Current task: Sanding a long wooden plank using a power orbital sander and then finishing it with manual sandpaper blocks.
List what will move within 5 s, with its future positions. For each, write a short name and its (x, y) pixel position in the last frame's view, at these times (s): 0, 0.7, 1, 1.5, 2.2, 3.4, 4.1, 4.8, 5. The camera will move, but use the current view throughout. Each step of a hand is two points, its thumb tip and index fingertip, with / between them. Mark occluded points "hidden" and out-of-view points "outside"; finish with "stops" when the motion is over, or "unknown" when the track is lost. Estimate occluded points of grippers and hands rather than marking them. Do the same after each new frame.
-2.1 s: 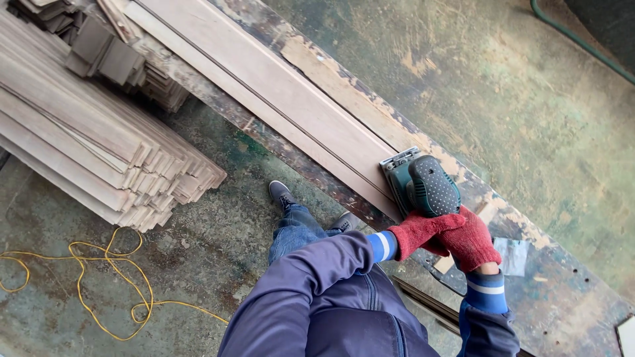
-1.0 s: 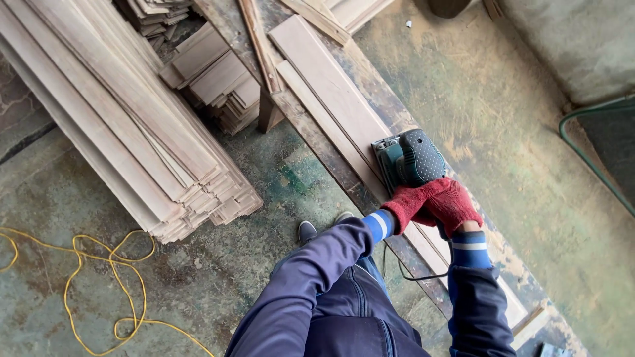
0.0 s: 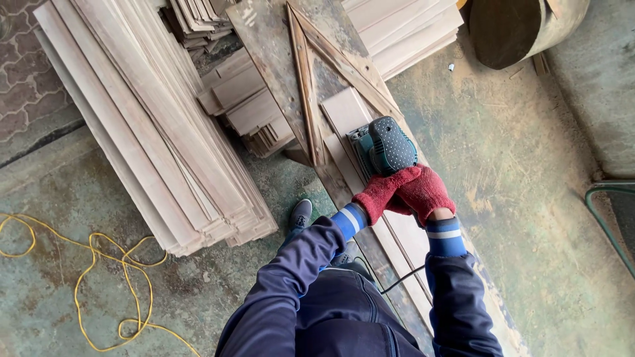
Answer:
teal orbital sander: (385, 148) (380, 125) (386, 125) (395, 150) (463, 248) (474, 243) (471, 252) (543, 356) outside
left hand: (421, 168)/(408, 177) (410, 142)/(400, 154) (412, 145)/(402, 155) (427, 177)/(414, 183) (517, 298)/(493, 289) (501, 280)/(495, 281) (464, 268)/(475, 279) outside outside
right hand: (398, 164)/(404, 168) (391, 147)/(397, 150) (391, 145)/(397, 150) (411, 178)/(413, 183) (498, 291)/(485, 285) (505, 286)/(499, 287) (520, 307)/(505, 303) outside outside

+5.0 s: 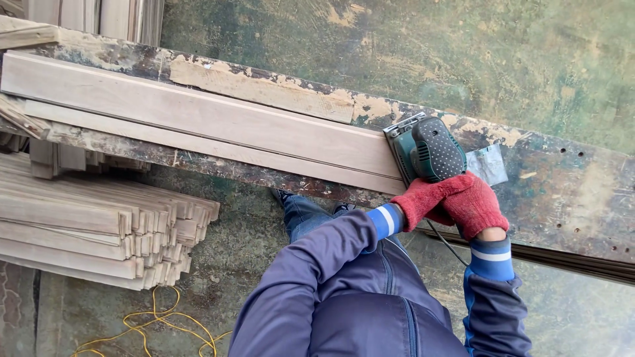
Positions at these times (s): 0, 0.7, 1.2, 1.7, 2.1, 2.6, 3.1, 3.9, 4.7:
teal orbital sander: (429, 151) (428, 192) (514, 227) (549, 195) (586, 201) stops
blue-grey sandpaper piece: (486, 166) (486, 166) (486, 166) (486, 166) (486, 166) (483, 160) (394, 156) (352, 131) (222, 101)
left hand: (466, 180)/(452, 185) (474, 228)/(459, 235) (524, 287)/(512, 283) (282, 189)/(301, 181) (297, 180)/(313, 176) (243, 159)/(219, 147) (173, 94)/(150, 58) (167, 85)/(154, 55) (170, 86)/(159, 53)
right hand: (442, 186)/(453, 183) (444, 236)/(450, 232) (515, 270)/(519, 271) (549, 220)/(551, 228) (467, 185)/(497, 162) (473, 172)/(479, 164) (383, 158)/(396, 150) (326, 132)/(356, 122) (206, 131)/(231, 98)

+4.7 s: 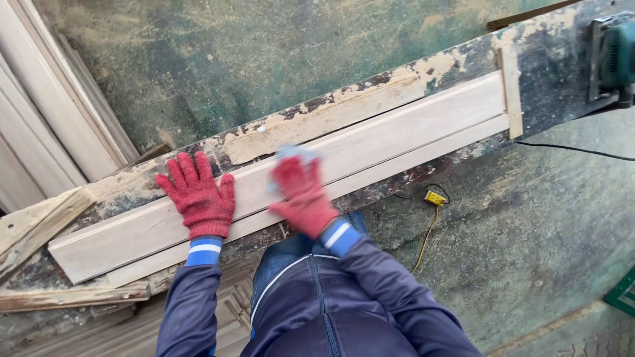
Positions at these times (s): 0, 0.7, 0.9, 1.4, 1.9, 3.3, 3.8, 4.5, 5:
blue-grey sandpaper piece: (295, 165) (372, 139) (460, 100) (476, 93) (491, 89) (497, 110) (502, 116) (469, 123) (471, 106)
left hand: (232, 178)/(202, 154) (310, 148)/(264, 136) (311, 145)/(266, 137) (312, 148)/(272, 137) stops
right hand: (281, 196)/(294, 155) (356, 177)/(366, 135) (422, 138)/(434, 102) (435, 132)/(446, 96) (450, 122)/(463, 91) (459, 152)/(464, 120) (467, 150)/(475, 123) (443, 160)/(443, 136) (461, 91)/(472, 64)

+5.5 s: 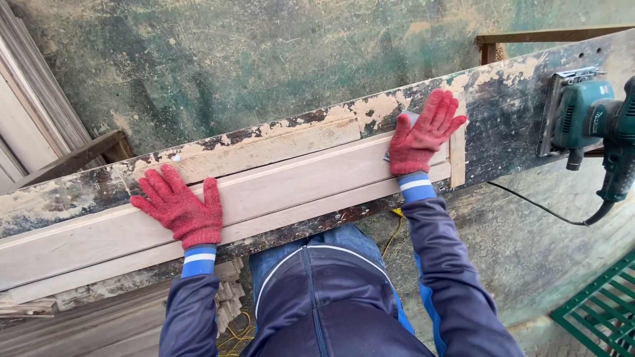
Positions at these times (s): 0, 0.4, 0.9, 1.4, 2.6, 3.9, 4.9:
blue-grey sandpaper piece: (404, 134) (409, 127) (346, 149) (336, 169) hidden hidden (238, 199)
right hand: (393, 117)/(430, 88) (379, 130)/(405, 94) (326, 162)/(342, 126) (280, 185)/(282, 153) (339, 148)/(367, 121) (389, 126)/(420, 110) (216, 195)/(215, 167)

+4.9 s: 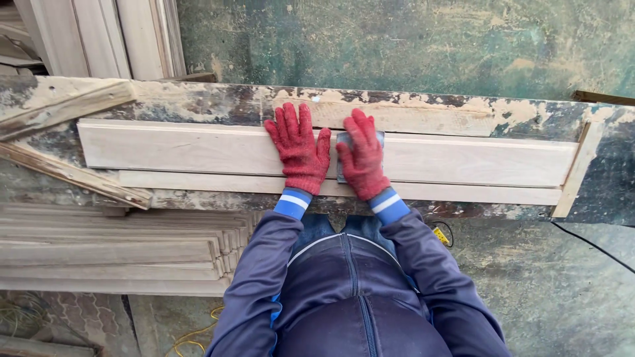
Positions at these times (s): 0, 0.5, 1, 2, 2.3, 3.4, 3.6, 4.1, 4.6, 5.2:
blue-grey sandpaper piece: (359, 155) (264, 156) (399, 146) (389, 158) (350, 140) (539, 140) (476, 140) (498, 147) (437, 147) (450, 131)
left hand: (327, 130)/(302, 106) (233, 131)/(201, 99) (229, 125)/(198, 94) (233, 122)/(205, 90) (234, 125)/(207, 93) (344, 147)/(289, 122) (345, 147)/(290, 122) (346, 146)/(291, 121) (345, 145)/(292, 118) (331, 147)/(289, 117)
right hand: (338, 146)/(351, 118) (252, 186)/(259, 150) (369, 154)/(400, 142) (357, 174)/(369, 151) (340, 157)/(355, 134) (505, 145)/(513, 132) (463, 152)/(477, 137) (466, 148)/(475, 133) (406, 160)/(417, 138) (411, 138)/(413, 130)

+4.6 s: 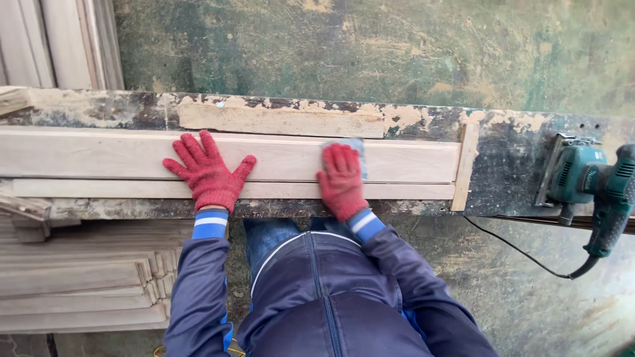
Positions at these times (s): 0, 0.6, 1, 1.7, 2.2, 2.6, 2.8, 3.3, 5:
blue-grey sandpaper piece: (345, 156) (354, 140) (349, 150) (341, 168) (266, 150) (247, 157) (135, 146) (30, 138) (242, 181)
long pale wooden plank: (233, 158) (233, 158) (233, 158) (233, 158) (233, 158) (233, 158) (230, 157) (226, 159) (267, 195)
left hand: (254, 157)/(201, 132) (242, 159)/(199, 132) (245, 159)/(203, 134) (242, 162)/(201, 136) (179, 177)/(154, 162) (6, 178)/outside (19, 163)/(5, 161) (9, 164)/(6, 162) unknown
right hand: (319, 169)/(326, 148) (321, 148)/(321, 140) (362, 147)/(364, 145) (327, 182)/(323, 163) (255, 177)/(250, 149) (238, 169)/(245, 147) (124, 162)/(126, 143) (31, 149)/(15, 131) (224, 186)/(231, 168)

